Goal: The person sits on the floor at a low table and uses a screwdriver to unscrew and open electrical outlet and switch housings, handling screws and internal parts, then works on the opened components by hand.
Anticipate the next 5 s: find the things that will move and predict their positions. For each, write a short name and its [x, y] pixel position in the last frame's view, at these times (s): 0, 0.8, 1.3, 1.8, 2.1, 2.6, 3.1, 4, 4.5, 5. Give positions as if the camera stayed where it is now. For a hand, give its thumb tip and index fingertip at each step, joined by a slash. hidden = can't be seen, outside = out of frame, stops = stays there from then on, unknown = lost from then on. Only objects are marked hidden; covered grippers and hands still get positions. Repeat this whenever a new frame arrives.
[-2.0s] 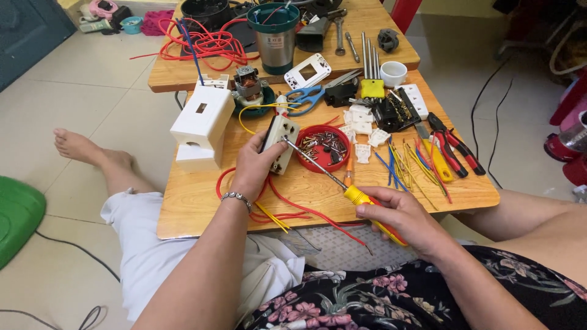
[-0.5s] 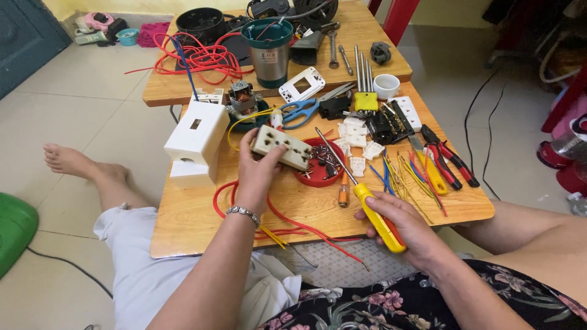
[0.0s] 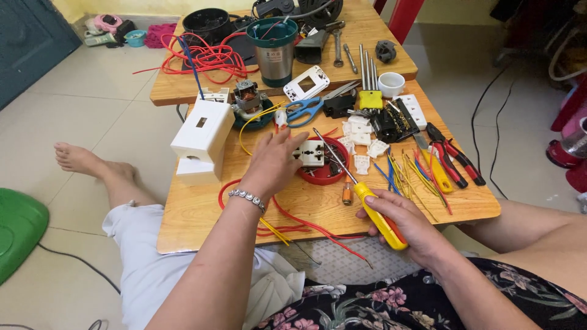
white and black power socket with attached wires: [301, 152] [287, 148] stops
large yellow and red screwdriver: [363, 192] [362, 198] [368, 201] [368, 202] [370, 203] [373, 202] stops
left hand: [299, 162]/[306, 133] [298, 161]/[280, 142] [298, 160]/[282, 140] [299, 163]/[284, 142] [299, 164]/[285, 141] [298, 164]/[286, 141] stops
right hand: [367, 199]/[361, 195] [368, 208]/[362, 196] [376, 212]/[370, 200] [377, 212]/[371, 203] [378, 213]/[373, 204] [394, 199]/[370, 208] [397, 194]/[371, 202] [383, 232]/[379, 195] [387, 222]/[380, 205] [389, 216]/[384, 205]

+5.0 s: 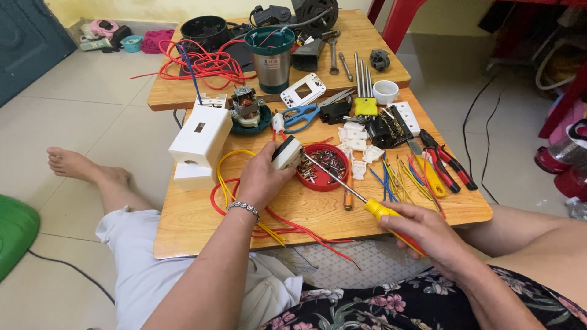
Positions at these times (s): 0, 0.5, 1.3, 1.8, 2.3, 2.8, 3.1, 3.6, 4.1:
right hand: [385, 220]/[380, 209] [389, 213]/[380, 228] [390, 211]/[381, 228] [380, 225]/[377, 217] [379, 224]/[382, 206] [382, 219]/[382, 203] [385, 221]/[387, 207] [384, 217]/[384, 210] [391, 209]/[383, 215]

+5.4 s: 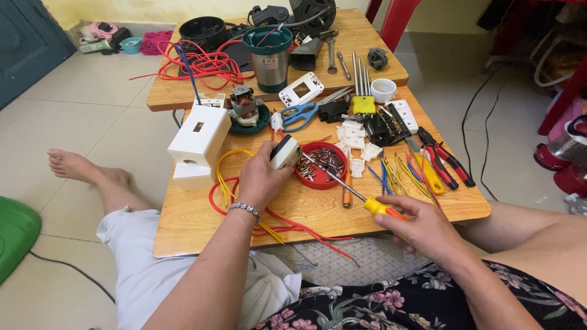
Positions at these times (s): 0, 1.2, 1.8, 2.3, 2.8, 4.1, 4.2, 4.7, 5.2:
white and black power socket with attached wires: [284, 152] [285, 153] [293, 151] [297, 161] stops
large yellow and red screwdriver: [371, 205] [371, 211] [377, 178] [324, 150] [326, 149] [359, 163] [356, 164] [333, 145] [333, 145]
left hand: [292, 172]/[281, 150] [292, 172]/[281, 151] [303, 167]/[288, 147] [305, 176]/[291, 150] stops
right hand: [378, 222]/[381, 204] [378, 230]/[380, 207] [361, 190]/[367, 194] [314, 156]/[320, 161] [317, 156]/[321, 159] [361, 171]/[372, 161] [356, 172]/[369, 162] [322, 154]/[319, 166] [317, 156]/[319, 165]

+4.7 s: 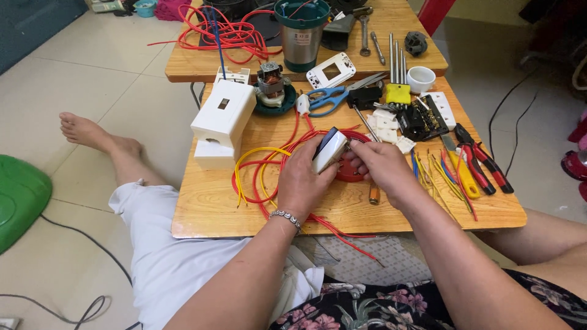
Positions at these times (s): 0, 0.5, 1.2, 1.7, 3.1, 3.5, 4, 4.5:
white and black power socket with attached wires: [329, 150] [329, 150] [325, 148] [326, 149] [318, 146] [318, 146] [311, 142] [310, 128]
large yellow and red screwdriver: [378, 140] [378, 140] [378, 140] [378, 140] [378, 140] [388, 161] [398, 161] [397, 188]
left hand: [337, 168]/[324, 138] [337, 169]/[324, 139] [334, 166]/[321, 136] [334, 166]/[322, 136] [330, 161]/[310, 134] [329, 165]/[308, 131] [318, 160]/[301, 131] [316, 145]/[295, 108]
right hand: [355, 145]/[349, 157] [349, 146]/[349, 156] [355, 135]/[345, 153] [346, 142]/[342, 154] [359, 160]/[357, 158] [389, 163]/[389, 155] [411, 183]/[419, 171] [409, 208]/[404, 210]

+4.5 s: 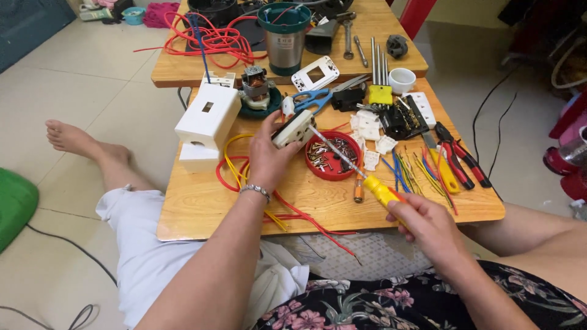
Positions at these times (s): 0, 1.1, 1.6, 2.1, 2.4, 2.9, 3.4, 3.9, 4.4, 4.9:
large yellow and red screwdriver: [372, 184] [362, 196] [361, 196] [361, 200] [360, 195] [354, 193] [358, 191] [358, 198] stops
left hand: [300, 146]/[279, 111] [291, 145]/[286, 134] stops
right hand: [389, 205]/[386, 207] [380, 218]/[372, 201] [378, 218]/[372, 202] [387, 211]/[372, 217] [390, 200]/[360, 208] [385, 200]/[364, 211] [375, 204]/[361, 200] [379, 213]/[367, 208] [371, 210]/[364, 198] [389, 204]/[360, 206]

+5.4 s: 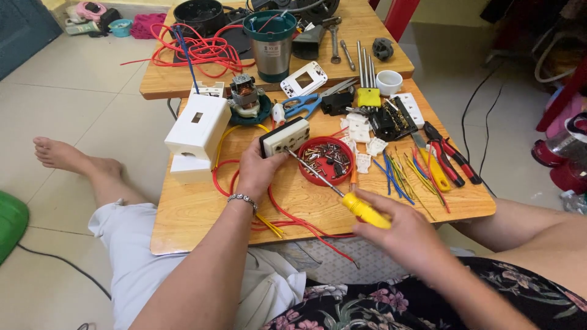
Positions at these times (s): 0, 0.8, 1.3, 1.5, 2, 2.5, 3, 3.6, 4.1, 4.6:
right hand: [356, 230]/[354, 189] [380, 214]/[353, 218] [366, 231]/[355, 193] [367, 223]/[350, 214] [367, 236]/[355, 191] [358, 236]/[351, 197] [365, 228]/[349, 223] [369, 223]/[354, 233] [369, 225]/[353, 228] [366, 234]/[363, 198]

